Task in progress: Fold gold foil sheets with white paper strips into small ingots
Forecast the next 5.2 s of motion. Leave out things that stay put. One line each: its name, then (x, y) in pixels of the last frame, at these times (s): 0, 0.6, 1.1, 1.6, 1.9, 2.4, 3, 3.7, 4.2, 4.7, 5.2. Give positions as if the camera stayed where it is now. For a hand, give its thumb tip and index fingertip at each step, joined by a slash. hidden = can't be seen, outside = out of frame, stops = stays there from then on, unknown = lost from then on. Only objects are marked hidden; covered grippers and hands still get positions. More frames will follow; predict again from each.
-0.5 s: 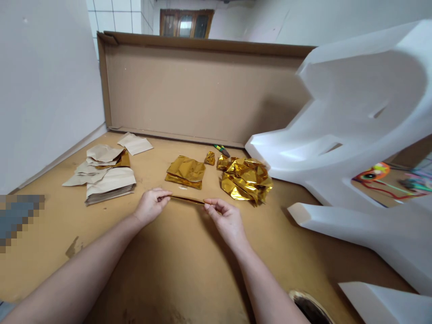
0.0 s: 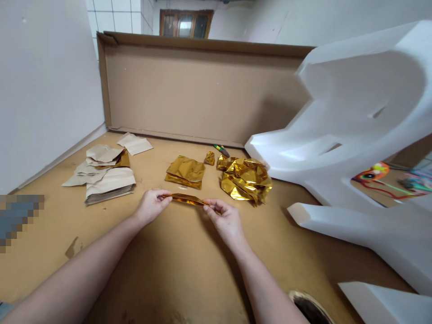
folded gold foil ingot: (187, 200) (186, 201) (185, 201) (186, 206) (184, 207) (185, 210) stops
left hand: (170, 198)/(172, 195) (172, 197)/(170, 195) (173, 199)/(170, 196) (172, 201)/(171, 201) (172, 203)/(171, 204) (173, 205)/(170, 206) (177, 206)/(172, 205) (176, 205)/(173, 205) (176, 205)/(174, 209) (177, 205)/(175, 207) (175, 205)/(173, 210)
right hand: (201, 204)/(200, 204) (201, 208)/(199, 205) (202, 208)/(201, 206) (203, 207)/(199, 207) (201, 208)/(197, 212) (202, 211)/(199, 215) (200, 210)/(199, 214) (200, 210)/(198, 213) (198, 208)/(194, 214) stops

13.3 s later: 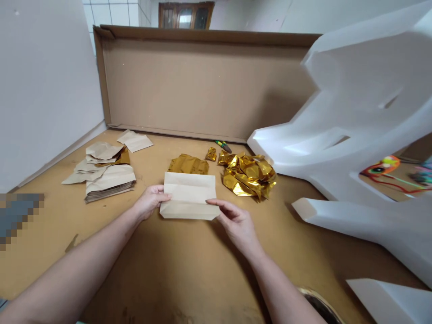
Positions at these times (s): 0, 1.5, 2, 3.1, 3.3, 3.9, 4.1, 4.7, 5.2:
paper-backed gold foil sheet: (190, 196) (192, 204) stops
left hand: (176, 197)/(174, 193) (196, 238)/(197, 214) (195, 241)/(199, 211) (177, 208)/(180, 209) (176, 205)/(181, 204) (175, 205)/(181, 191) (175, 206)/(181, 189) (171, 207)/(179, 210) (189, 228)/(195, 215)
right hand: (210, 207)/(206, 204) (210, 210)/(210, 199) (181, 228)/(185, 203) (209, 211)/(202, 211) (211, 211)/(204, 205) (212, 213)/(207, 194) (213, 213)/(208, 194) (215, 218)/(202, 215) (212, 222)/(202, 218)

